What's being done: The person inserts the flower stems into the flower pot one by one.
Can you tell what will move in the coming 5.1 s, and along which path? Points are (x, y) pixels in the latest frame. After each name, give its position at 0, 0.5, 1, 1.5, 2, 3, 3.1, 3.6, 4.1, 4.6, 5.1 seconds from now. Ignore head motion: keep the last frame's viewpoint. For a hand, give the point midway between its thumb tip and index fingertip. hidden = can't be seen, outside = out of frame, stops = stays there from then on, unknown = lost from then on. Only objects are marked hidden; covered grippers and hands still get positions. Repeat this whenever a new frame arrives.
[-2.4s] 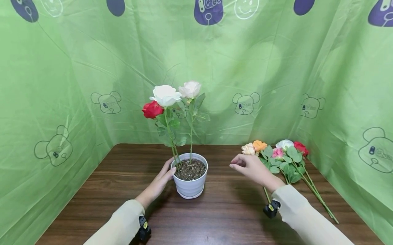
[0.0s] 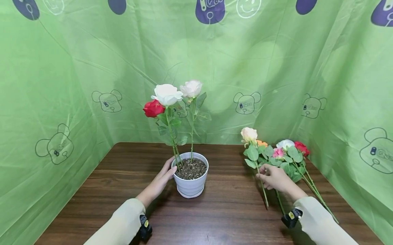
peach rose: (254, 158) (249, 139) (237, 126) (227, 116) (209, 110) (191, 123) (191, 123) (184, 127) (185, 128) (189, 129) (190, 131)
right hand: (258, 176) (249, 164) (239, 156) (225, 148) (203, 141) (187, 147) (187, 147) (185, 153) (186, 156) stops

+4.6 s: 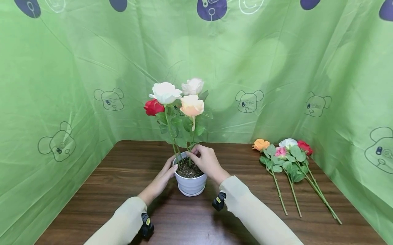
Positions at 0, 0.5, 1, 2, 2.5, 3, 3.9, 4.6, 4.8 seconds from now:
right hand: (188, 155) (187, 157) (185, 158) (185, 158) (190, 157) (201, 158) (246, 168) (275, 179) (276, 181)

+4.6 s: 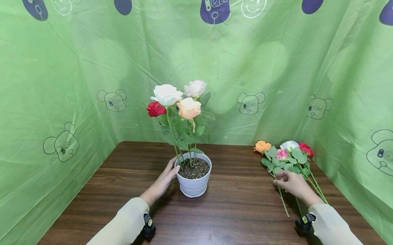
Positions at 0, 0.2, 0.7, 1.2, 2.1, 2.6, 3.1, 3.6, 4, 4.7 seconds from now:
orange rose: (270, 165) (270, 165) (271, 165) (268, 159) (258, 136) (248, 127) (235, 117) (230, 105) (222, 100) (206, 108)
right hand: (276, 181) (278, 182) (277, 184) (273, 178) (261, 163) (247, 155) (232, 149) (223, 141) (214, 138) (202, 141)

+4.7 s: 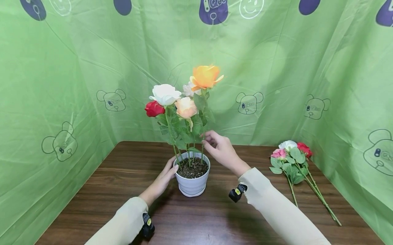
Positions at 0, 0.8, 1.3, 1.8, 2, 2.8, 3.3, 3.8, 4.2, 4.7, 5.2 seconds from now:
orange rose: (203, 108) (198, 114) (196, 118) (196, 123) (197, 124) (197, 121) (199, 120) (197, 121) (200, 121) stops
right hand: (201, 141) (196, 145) (196, 148) (195, 149) (194, 149) (198, 151) (199, 152) (198, 153) (200, 152) (200, 150) (205, 152)

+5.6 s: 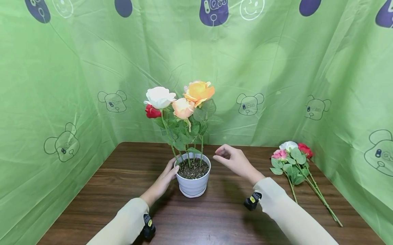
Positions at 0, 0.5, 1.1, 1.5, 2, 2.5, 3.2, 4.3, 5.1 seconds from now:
pink rose: (285, 170) (285, 170) (285, 170) (285, 170) (285, 170) (285, 171) (286, 171) (274, 154) (256, 139)
right hand: (214, 156) (231, 163) (257, 177) (273, 182) (291, 186) (292, 189) (293, 189) (277, 173) (257, 161)

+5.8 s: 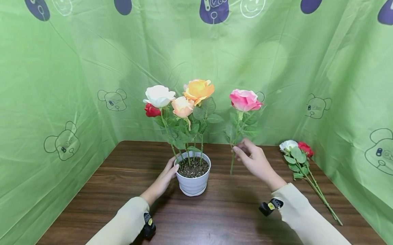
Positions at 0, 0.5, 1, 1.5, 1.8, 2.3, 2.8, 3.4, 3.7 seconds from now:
pink rose: (238, 126) (224, 122) (208, 125) (198, 128) (191, 128) (186, 129) (186, 129) (187, 129) (189, 131)
right hand: (235, 150) (217, 146) (200, 148) (191, 150) (189, 152) (186, 151) (186, 152) (185, 156) (186, 160)

